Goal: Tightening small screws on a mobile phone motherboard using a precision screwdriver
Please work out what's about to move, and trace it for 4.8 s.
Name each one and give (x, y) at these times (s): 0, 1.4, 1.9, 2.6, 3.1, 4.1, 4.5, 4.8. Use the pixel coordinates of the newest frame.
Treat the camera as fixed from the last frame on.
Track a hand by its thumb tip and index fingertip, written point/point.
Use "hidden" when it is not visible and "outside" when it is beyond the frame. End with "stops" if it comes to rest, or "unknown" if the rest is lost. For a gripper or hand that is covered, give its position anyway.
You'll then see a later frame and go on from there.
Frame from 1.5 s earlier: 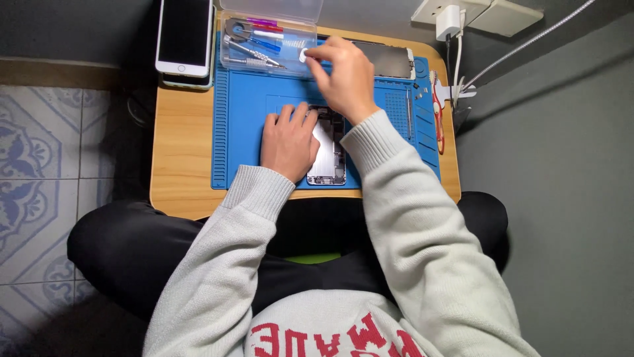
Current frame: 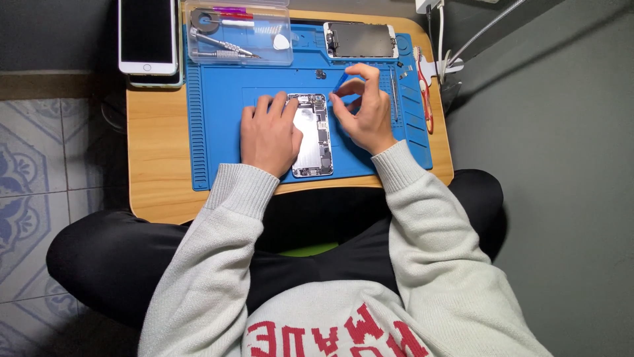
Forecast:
blue precision screwdriver: (342, 81) (312, 83) (307, 86) (305, 85) (304, 88) (310, 87) (301, 90) (301, 87)
right hand: (331, 94)/(347, 73) (305, 95)/(319, 74) (302, 89)/(309, 79) (300, 83)/(308, 84) (300, 89)/(307, 85) (303, 79)/(303, 70) (296, 87)/(297, 81) (297, 84)/(300, 87)

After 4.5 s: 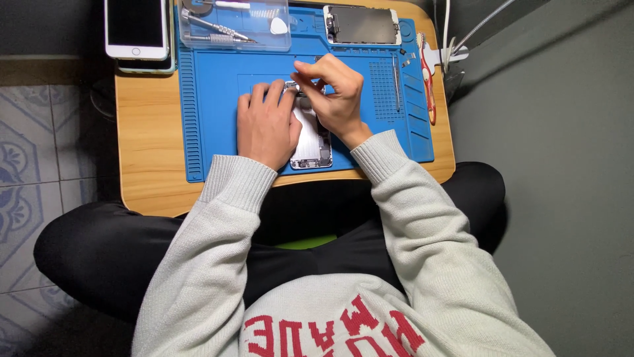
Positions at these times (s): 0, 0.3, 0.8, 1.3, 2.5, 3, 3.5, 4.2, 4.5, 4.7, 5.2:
blue precision screwdriver: (299, 76) (299, 74) (311, 71) (302, 71) (311, 67) (312, 90) stops
right hand: (294, 74)/(295, 67) (295, 70)/(299, 74) (299, 69)/(309, 72) (298, 72)/(303, 72) (306, 68)/(315, 58) (305, 90)/(301, 86) (303, 88)/(304, 91) stops

